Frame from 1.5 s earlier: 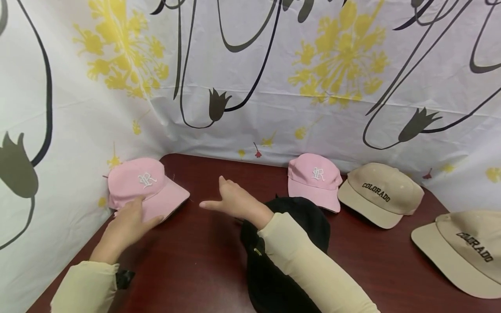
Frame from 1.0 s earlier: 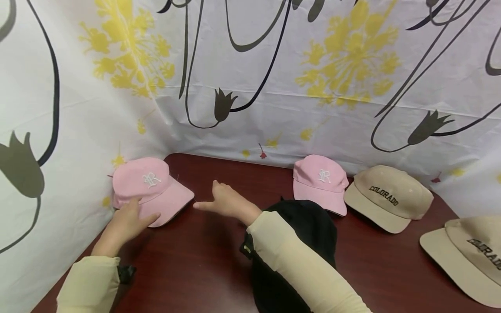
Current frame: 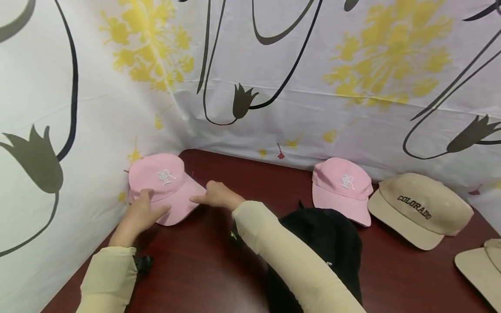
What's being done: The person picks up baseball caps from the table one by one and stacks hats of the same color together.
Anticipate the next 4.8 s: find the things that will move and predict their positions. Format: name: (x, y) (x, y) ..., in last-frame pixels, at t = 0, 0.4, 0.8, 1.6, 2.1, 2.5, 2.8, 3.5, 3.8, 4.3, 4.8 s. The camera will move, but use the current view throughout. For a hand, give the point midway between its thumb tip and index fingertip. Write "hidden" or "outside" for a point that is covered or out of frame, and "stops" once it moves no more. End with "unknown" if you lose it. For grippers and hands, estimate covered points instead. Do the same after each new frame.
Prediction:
pink baseball cap with white R logo: (164, 184) (164, 184) (163, 183) (171, 177) (182, 176) (191, 180) (198, 180) (212, 188) (215, 196) (220, 215) (222, 234)
left hand: (164, 200) (162, 199) (163, 198) (164, 189) (174, 185) (182, 187) (187, 187) (197, 191) (199, 197) (203, 213) (205, 230)
right hand: (204, 201) (198, 198) (194, 193) (196, 187) (204, 182) (212, 189) (219, 190) (234, 197) (237, 205) (240, 223) (243, 238)

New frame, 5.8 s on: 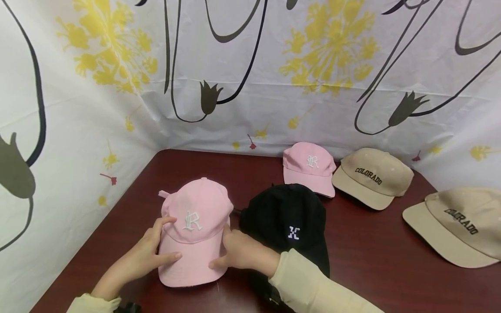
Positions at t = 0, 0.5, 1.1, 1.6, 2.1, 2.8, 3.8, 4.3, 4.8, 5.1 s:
pink baseball cap with white R logo: (193, 229) (194, 229) (209, 241) stops
left hand: (183, 237) (183, 238) (182, 234) (195, 220) (217, 199) (247, 184) (270, 177) (275, 175) (278, 171) (282, 170)
right hand: (222, 244) (222, 244) (224, 242) (227, 239) (245, 213) (276, 188) (300, 183) (306, 182) (318, 179) (323, 179)

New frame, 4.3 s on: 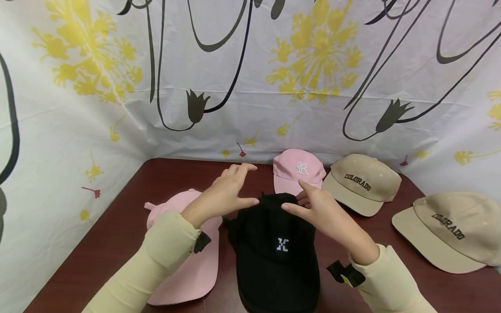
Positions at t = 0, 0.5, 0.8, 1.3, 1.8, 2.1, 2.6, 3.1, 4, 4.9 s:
left hand: (262, 184) (265, 180) (269, 179) (271, 176) (271, 172) (271, 171) (273, 169) (274, 169) (279, 171) (280, 173)
right hand: (294, 191) (305, 188) (311, 187) (314, 187) (314, 185) (315, 186) (318, 190) (320, 192) (320, 187) (324, 188)

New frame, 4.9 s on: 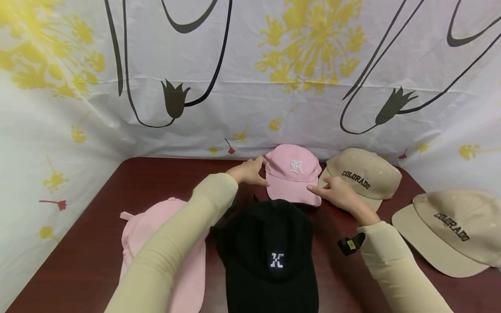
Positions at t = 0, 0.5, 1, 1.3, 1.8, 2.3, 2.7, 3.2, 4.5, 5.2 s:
pink baseball cap with white R logo: (294, 172) (294, 172) (294, 172) (294, 172) (292, 172) (293, 172) (292, 173) (290, 169) (293, 150) (300, 128)
left hand: (273, 173) (275, 176) (274, 180) (275, 184) (278, 186) (278, 186) (278, 183) (275, 178) (274, 157) (277, 137)
right hand: (322, 190) (323, 192) (323, 193) (320, 196) (315, 198) (314, 198) (312, 197) (311, 193) (315, 170) (323, 151)

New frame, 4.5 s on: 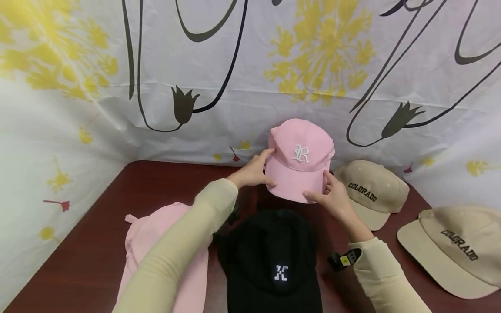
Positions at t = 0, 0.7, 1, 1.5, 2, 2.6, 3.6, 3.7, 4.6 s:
pink baseball cap with white R logo: (300, 159) (308, 137) (307, 137) (294, 142) (282, 153) (257, 163) (218, 186) (214, 187) (181, 210)
left hand: (280, 165) (284, 145) (281, 146) (269, 152) (255, 164) (228, 177) (190, 200) (185, 203) (153, 227)
right hand: (321, 180) (330, 161) (330, 163) (321, 170) (308, 182) (286, 195) (253, 214) (248, 216) (219, 237)

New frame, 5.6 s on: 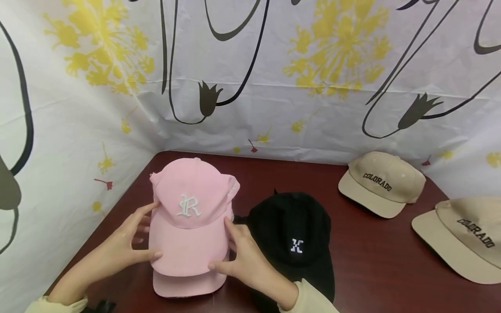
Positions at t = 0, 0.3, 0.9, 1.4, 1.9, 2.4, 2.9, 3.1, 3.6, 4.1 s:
pink baseball cap with white R logo: (191, 215) (187, 220) (188, 230) (189, 233) (191, 234) (192, 235) (194, 241) stops
left hand: (166, 226) (161, 233) (165, 243) (167, 247) (170, 248) (171, 249) (174, 236) (180, 230) (208, 213) (234, 209)
right hand: (221, 239) (218, 246) (219, 254) (220, 258) (220, 263) (222, 262) (228, 256) (229, 254) (243, 242) (267, 227)

